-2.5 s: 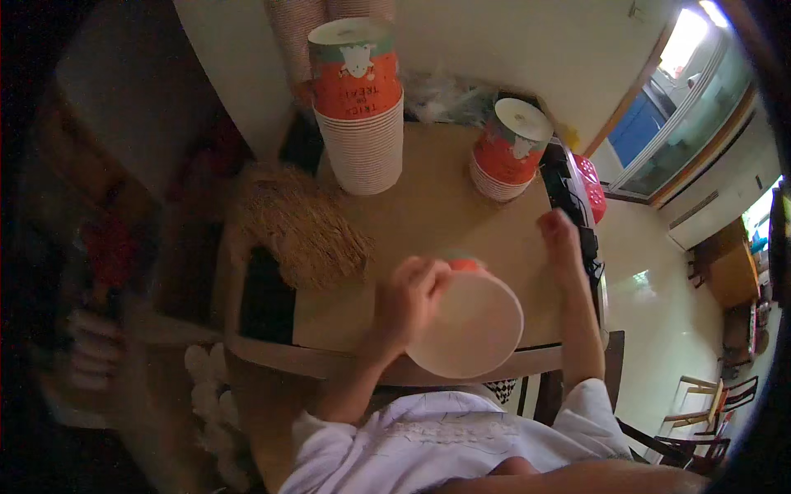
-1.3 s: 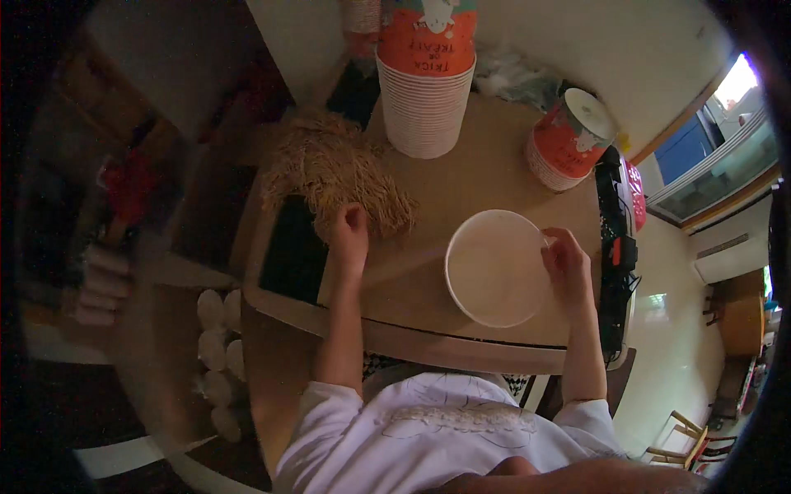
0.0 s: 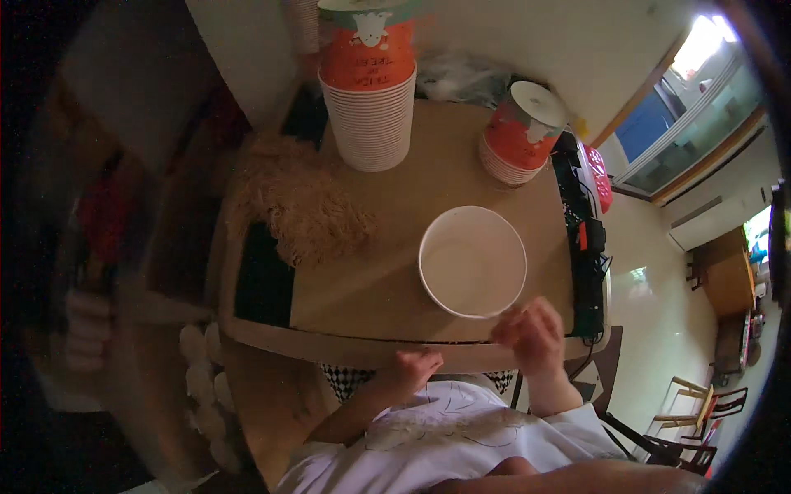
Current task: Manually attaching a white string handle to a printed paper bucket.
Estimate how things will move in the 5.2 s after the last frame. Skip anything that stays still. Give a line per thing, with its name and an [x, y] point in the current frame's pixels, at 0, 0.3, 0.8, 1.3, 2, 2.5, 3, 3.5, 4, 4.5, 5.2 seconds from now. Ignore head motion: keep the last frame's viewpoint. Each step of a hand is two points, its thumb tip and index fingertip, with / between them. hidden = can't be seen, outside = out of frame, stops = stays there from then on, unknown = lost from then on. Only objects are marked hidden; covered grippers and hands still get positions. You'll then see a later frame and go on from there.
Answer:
orange printed paper bucket: [472, 262] [472, 262] [472, 262] [472, 262] [472, 262] [472, 262] [472, 262] [472, 262] [474, 265] [491, 290] [490, 293]
thin twine string handle: hidden [500, 326] [460, 345] [452, 354] [460, 346] [461, 345] [461, 344] [461, 343] [532, 338] [480, 352] [480, 352]
left hand: [439, 369]/[435, 366] [432, 370]/[427, 367] [455, 336]/[461, 327] [458, 330]/[460, 327] [462, 329]/[463, 324] [462, 319]/[456, 320] [462, 321]/[458, 324] [465, 321]/[461, 318] [448, 221]/[449, 203] [434, 258]/[440, 238] [435, 260]/[454, 243]
right hand: [529, 312]/[517, 319] [600, 263]/[588, 271] [495, 317]/[484, 324] [466, 351]/[459, 341] [479, 334]/[478, 329] [475, 329]/[474, 324] [477, 327]/[476, 321] [478, 322]/[478, 318] [588, 307]/[592, 303] [479, 264]/[477, 266] [465, 256]/[462, 259]

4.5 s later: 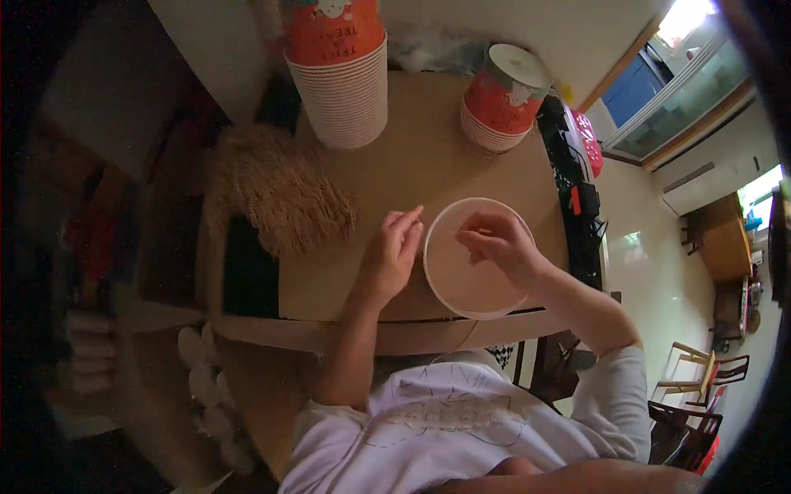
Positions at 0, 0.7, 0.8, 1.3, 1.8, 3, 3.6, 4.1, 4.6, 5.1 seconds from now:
orange printed paper bucket: [478, 262] [478, 264] [478, 264] [480, 263] [490, 254] [489, 260] [489, 262] [494, 257] stops
thin twine string handle: [473, 327] [474, 327] [474, 327] [474, 326] [442, 239] [457, 202] [464, 195] [464, 200] [467, 200] [459, 205]
left hand: [416, 233]/[421, 211] [418, 235]/[436, 215] [419, 236]/[437, 216] [427, 238]/[439, 220] [434, 231]/[435, 227] [454, 197]/[456, 197] [462, 205]/[459, 207] [459, 205]/[459, 206] [461, 204]/[459, 207] [452, 216]/[445, 212]
right hand: [463, 235]/[462, 237] [448, 228]/[446, 232] [448, 229]/[445, 232] [447, 226]/[444, 231] [467, 237]/[465, 228] [460, 196]/[463, 198] [470, 192]/[462, 178] [471, 189]/[468, 192] [465, 187]/[470, 187] [463, 192]/[463, 191]

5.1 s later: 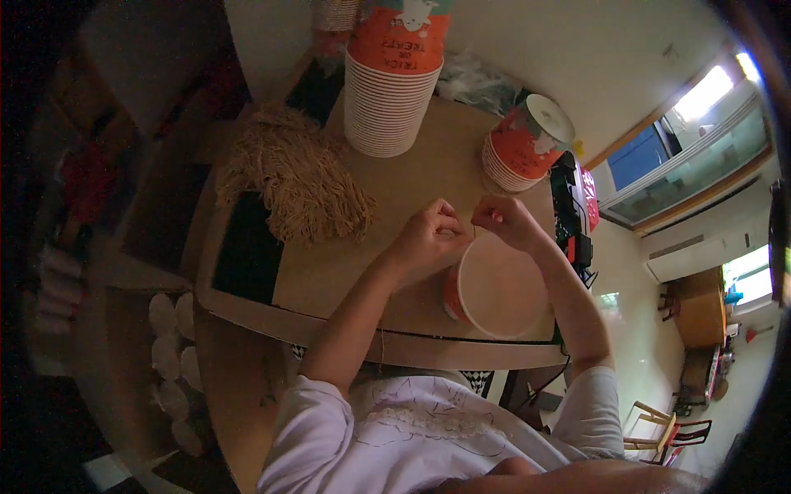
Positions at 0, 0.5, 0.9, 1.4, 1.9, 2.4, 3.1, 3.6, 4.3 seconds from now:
left hand: [467, 239]/[461, 235] [470, 236]/[474, 226] [474, 229]/[470, 227] [464, 216]/[470, 221] [466, 217]/[472, 224] [464, 220]/[471, 225] [468, 226]/[474, 227] [470, 228]/[469, 227] [468, 228]/[466, 222]
right hand: [478, 221]/[478, 219] [480, 217]/[477, 216] [481, 221]/[481, 218] [487, 221]/[487, 220] [486, 224]/[486, 221] [485, 233]/[482, 224] [494, 237]/[484, 228] [480, 228]/[479, 229] [479, 226]/[479, 227]

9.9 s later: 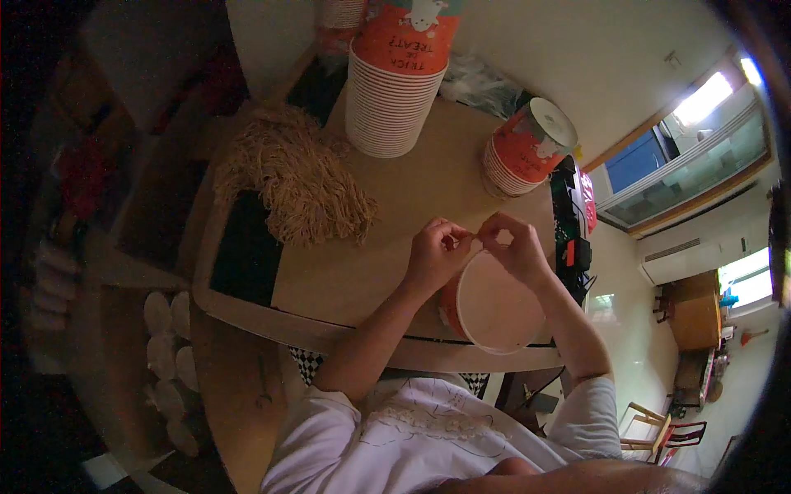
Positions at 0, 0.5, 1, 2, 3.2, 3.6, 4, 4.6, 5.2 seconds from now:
left hand: [469, 240]/[466, 237] [471, 241]/[465, 239] [469, 242]/[464, 240] [463, 232]/[458, 233] [466, 237]/[464, 220] [458, 227]/[457, 217] [486, 244]/[482, 241] [481, 235]/[478, 236] [485, 236]/[478, 236]
right hand: [486, 240]/[486, 235] [483, 239]/[484, 236] [488, 229]/[490, 224] [484, 246]/[486, 244] [487, 229]/[489, 232] [488, 230]/[489, 232] [496, 217]/[494, 218] [499, 216]/[497, 206] [499, 232]/[497, 229]

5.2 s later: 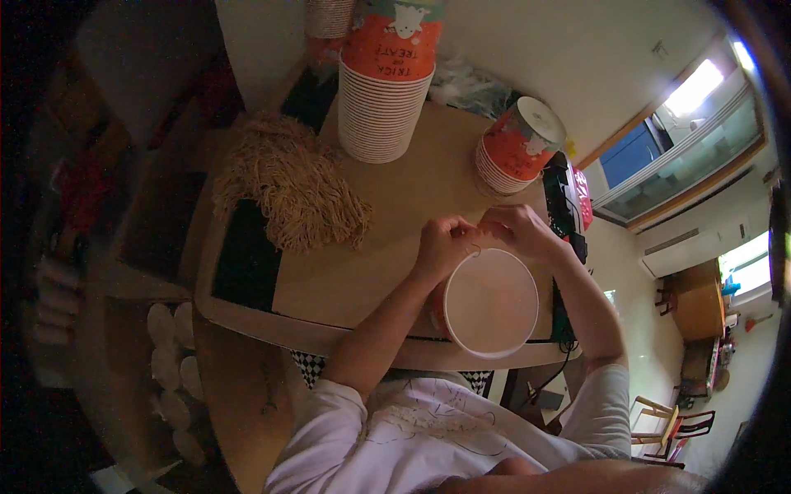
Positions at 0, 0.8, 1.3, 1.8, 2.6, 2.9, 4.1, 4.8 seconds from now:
left hand: [477, 235]/[470, 235] [476, 236]/[469, 235] [474, 234]/[469, 233] [475, 233]/[470, 233] [477, 234]/[471, 236] [476, 233]/[471, 235] [461, 240]/[460, 239] [465, 252]/[451, 245]
right hand: [491, 230]/[489, 227] [489, 232]/[489, 226] [486, 220]/[488, 220] [495, 219]/[490, 211] [491, 230]/[493, 225] [486, 220]/[491, 220] [478, 238]/[478, 237] [476, 235]/[476, 233]

